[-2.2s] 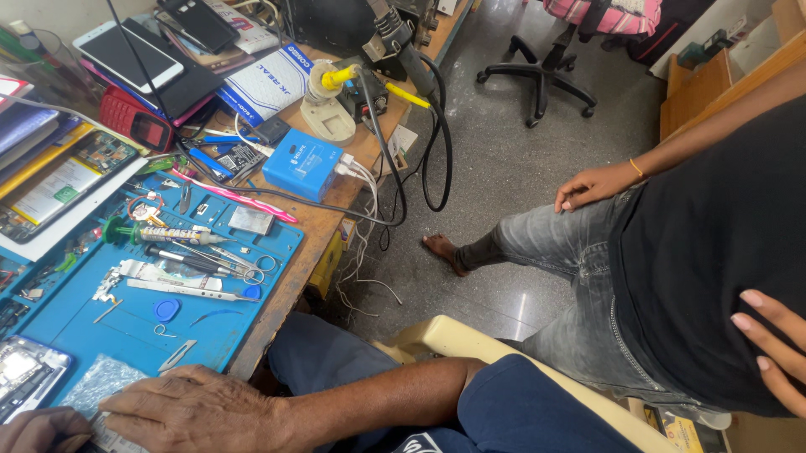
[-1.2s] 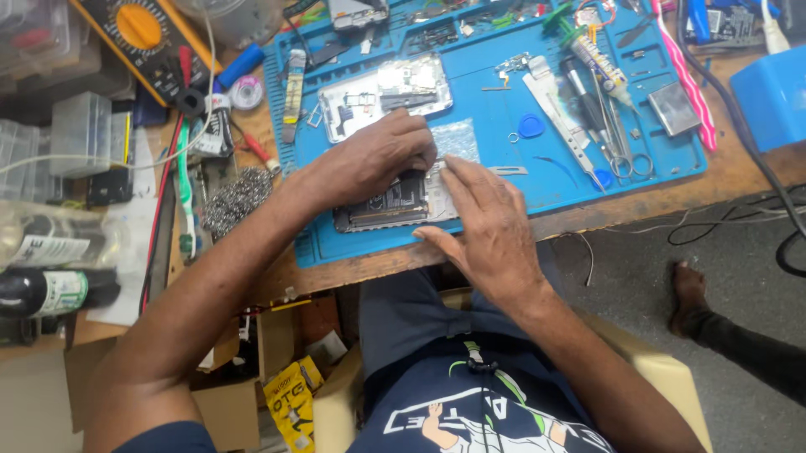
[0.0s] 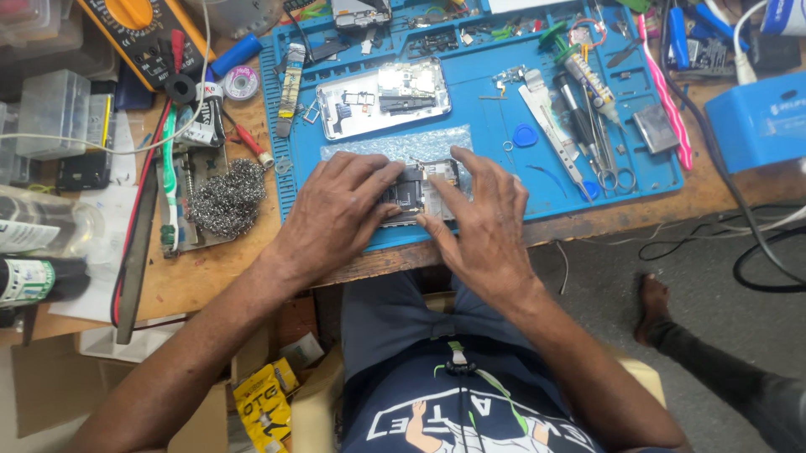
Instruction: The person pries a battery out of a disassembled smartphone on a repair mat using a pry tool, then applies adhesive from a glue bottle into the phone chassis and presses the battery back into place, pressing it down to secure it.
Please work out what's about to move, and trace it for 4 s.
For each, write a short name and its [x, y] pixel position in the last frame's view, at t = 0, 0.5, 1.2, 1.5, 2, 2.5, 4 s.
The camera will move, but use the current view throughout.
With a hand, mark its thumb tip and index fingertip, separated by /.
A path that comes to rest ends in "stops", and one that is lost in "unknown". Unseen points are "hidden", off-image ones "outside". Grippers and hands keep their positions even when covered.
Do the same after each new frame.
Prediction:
opened smartphone chassis with black battery: [405, 195] [407, 196] [412, 196] [413, 195] [410, 186] [423, 186] [431, 195]
small metal pry blade: [497, 181] [497, 181] [497, 181] [497, 181] [497, 181] [487, 169] [430, 154]
left hand: [391, 208]/[396, 161] [400, 200]/[390, 179] [421, 235]/[389, 195] [421, 237]/[386, 198] [419, 232]/[383, 188] [434, 230]/[398, 183] [438, 240]/[412, 188]
right hand: [424, 223]/[433, 179] [447, 175]/[446, 157] [447, 164]/[460, 162] [486, 165]/[483, 150] [556, 181]/[547, 160] [529, 171]/[517, 163] [484, 178]/[473, 168]

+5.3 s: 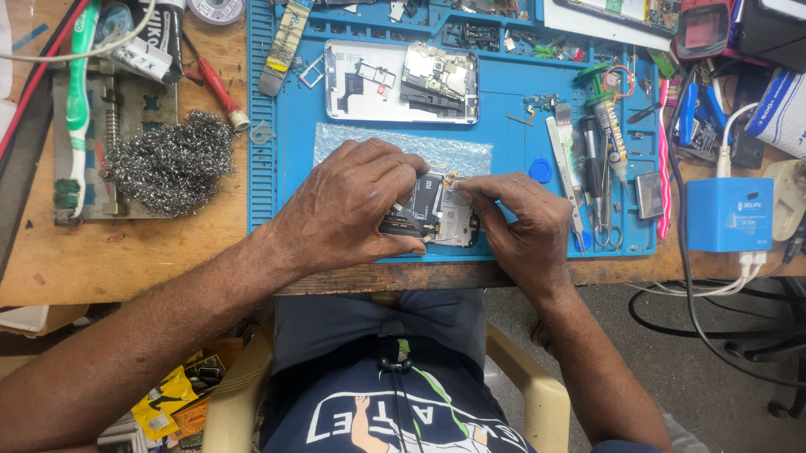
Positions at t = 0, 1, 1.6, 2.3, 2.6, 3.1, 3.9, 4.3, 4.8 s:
opened smartphone chassis with black battery: [421, 208] [423, 205] [414, 199] [389, 204] [435, 157] [438, 162] [390, 193] stops
small metal pry blade: [456, 182] [453, 191] [477, 191] [451, 169] [516, 156] [489, 112] [451, 184] [441, 179] [439, 181]
left hand: [420, 253]/[403, 193] [421, 252]/[404, 195] [410, 242]/[397, 191] [413, 185]/[403, 137] [424, 148]/[435, 106] [428, 164]/[446, 116] [401, 174]/[413, 132] [384, 238]/[401, 179] [381, 232]/[399, 181]
right hand: [469, 195]/[465, 184] [471, 213]/[459, 203] [485, 197]/[487, 187] [463, 181]/[468, 165] [522, 166]/[534, 155] [491, 126]/[500, 107] [468, 195]/[463, 185] [458, 196]/[451, 185] [459, 200]/[447, 188]

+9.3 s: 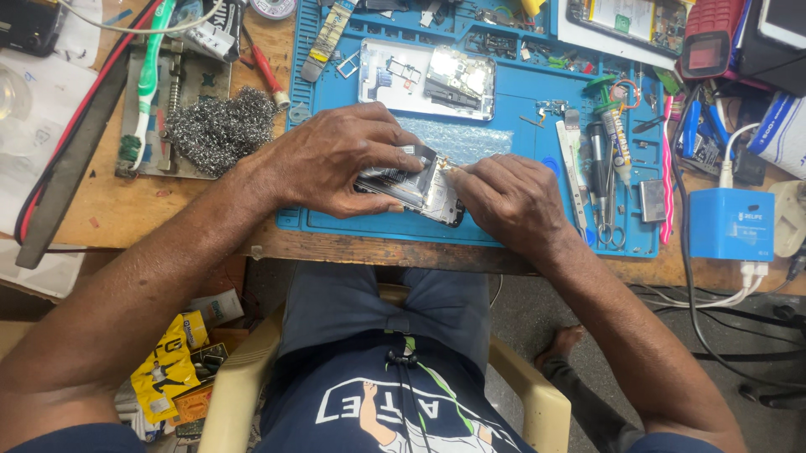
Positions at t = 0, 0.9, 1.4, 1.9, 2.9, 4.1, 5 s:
right hand: [461, 182]/[459, 180] [469, 180]/[464, 178] [468, 181]/[458, 175] [472, 181]/[459, 170] [456, 166]/[462, 165] [471, 184]/[460, 175] [461, 162]/[458, 159]

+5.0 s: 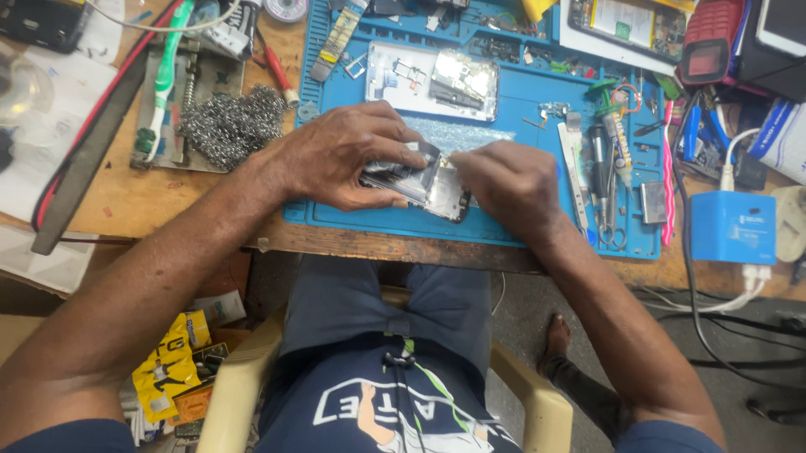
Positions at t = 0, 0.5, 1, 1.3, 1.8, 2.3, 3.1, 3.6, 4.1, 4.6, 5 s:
opened smartphone chassis with black battery: [411, 177] [392, 173] [395, 174] [410, 180] [407, 183] [407, 182] [406, 181] stops
small metal pry blade: [450, 159] [522, 170] stops
silver metal tweezers: [572, 179] [572, 179] [573, 174] [603, 219] [515, 221] [499, 235] [510, 224] [498, 238] [479, 249] [483, 249] [494, 237]
left hand: [400, 206]/[422, 164] [378, 207]/[402, 163] [379, 207]/[405, 162] [393, 207]/[420, 166] [386, 209]/[419, 172] [389, 207]/[419, 168] [388, 207]/[417, 169] stops
right hand: [465, 163]/[462, 159] [589, 162]/[588, 146] [573, 199]/[586, 162] [551, 205]/[566, 188] [473, 205]/[476, 187] [467, 217]/[467, 195] [473, 215]/[464, 194] [469, 224]/[462, 200] [452, 230]/[449, 205] [453, 229]/[454, 201] [463, 224]/[458, 197]

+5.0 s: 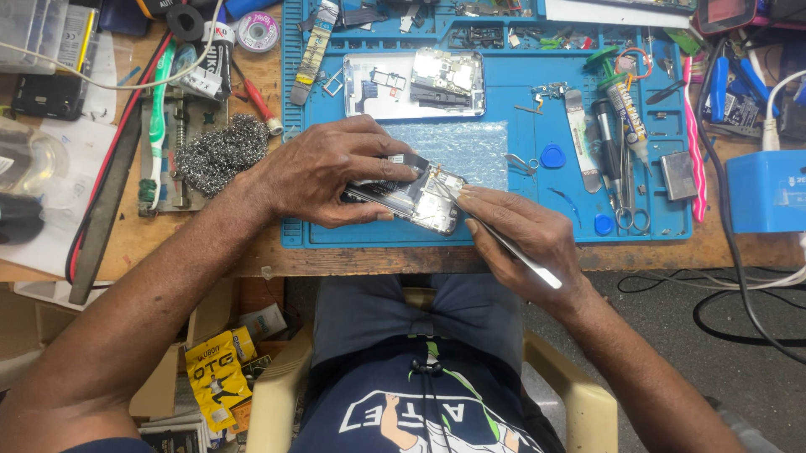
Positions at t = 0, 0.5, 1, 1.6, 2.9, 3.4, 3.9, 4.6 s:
opened smartphone chassis with black battery: [403, 189] [405, 184] [404, 184] [403, 189] [404, 190] hidden hidden [424, 184]
silver metal tweezers: [500, 237] [493, 247] [501, 239] [518, 217] [511, 241] [584, 194] [546, 156] [530, 223]
left hand: [390, 218]/[416, 176] [389, 209]/[412, 172] [390, 212]/[413, 173] [387, 216]/[413, 177] [374, 225]/[402, 184] [454, 144]/[489, 95] [506, 137]/[535, 94] [414, 233]/[417, 172]
right hand: [472, 223]/[462, 197] [463, 226]/[456, 200] [473, 220]/[464, 198] [480, 213]/[465, 193] [480, 224]/[468, 201] [592, 193]/[571, 157] [550, 151]/[532, 135] [489, 196]/[492, 177]

